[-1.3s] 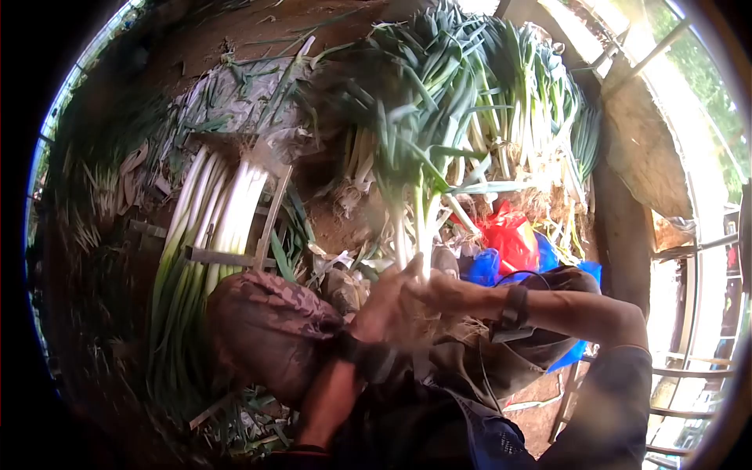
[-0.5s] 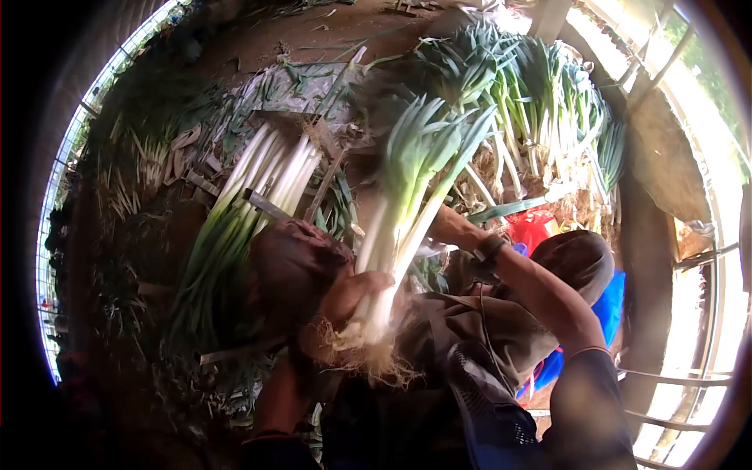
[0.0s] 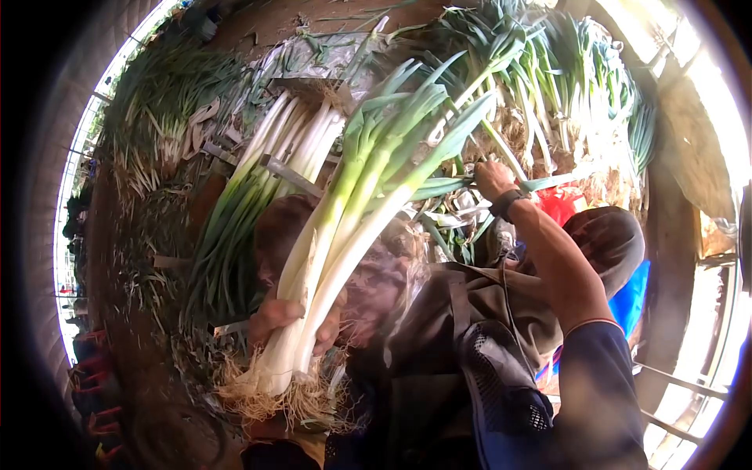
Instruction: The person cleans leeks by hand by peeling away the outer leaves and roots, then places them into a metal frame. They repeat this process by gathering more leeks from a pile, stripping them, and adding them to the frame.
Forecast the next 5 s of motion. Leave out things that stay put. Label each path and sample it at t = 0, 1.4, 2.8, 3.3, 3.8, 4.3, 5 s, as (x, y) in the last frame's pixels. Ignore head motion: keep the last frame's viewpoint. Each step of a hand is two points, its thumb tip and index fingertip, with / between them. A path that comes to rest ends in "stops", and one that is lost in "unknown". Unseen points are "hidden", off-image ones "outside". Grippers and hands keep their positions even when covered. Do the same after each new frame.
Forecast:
large bunch of leeks with roots: (349, 217) (426, 120) (143, 214) (247, 178) (251, 179) (269, 167) hidden
left hand: (292, 307)/(343, 286) (354, 139)/(333, 119) (137, 240)/(128, 220) (247, 168)/(242, 155) (262, 174)/(244, 154) (261, 175)/(249, 155) (218, 199)/(215, 176)
right hand: (476, 168)/(480, 172) (412, 107)/(399, 88) (364, 82)/(347, 87) (290, 132)/(288, 119) (270, 142)/(276, 113) (283, 134)/(287, 116) (601, 116)/(616, 130)

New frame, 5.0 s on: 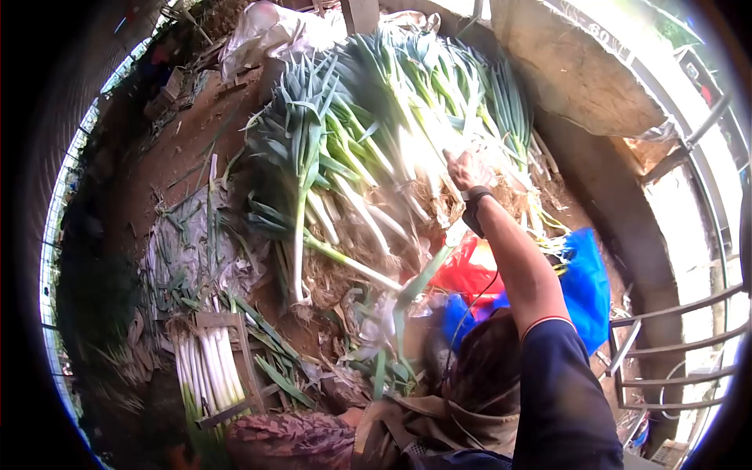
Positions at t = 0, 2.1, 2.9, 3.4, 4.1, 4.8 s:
small bunch of leeks: (432, 129) (285, 261) (300, 310) (311, 307) (311, 311) (312, 317)
left hand: (195, 456)/(180, 441) (322, 375)/(336, 353) (354, 371)/(349, 350) (365, 361)/(358, 348) stops
right hand: (443, 152)/(471, 148) (345, 350)/(350, 336) (472, 163)/(479, 169) (471, 143)/(481, 133) (473, 183)/(478, 191) (477, 185)/(483, 191)

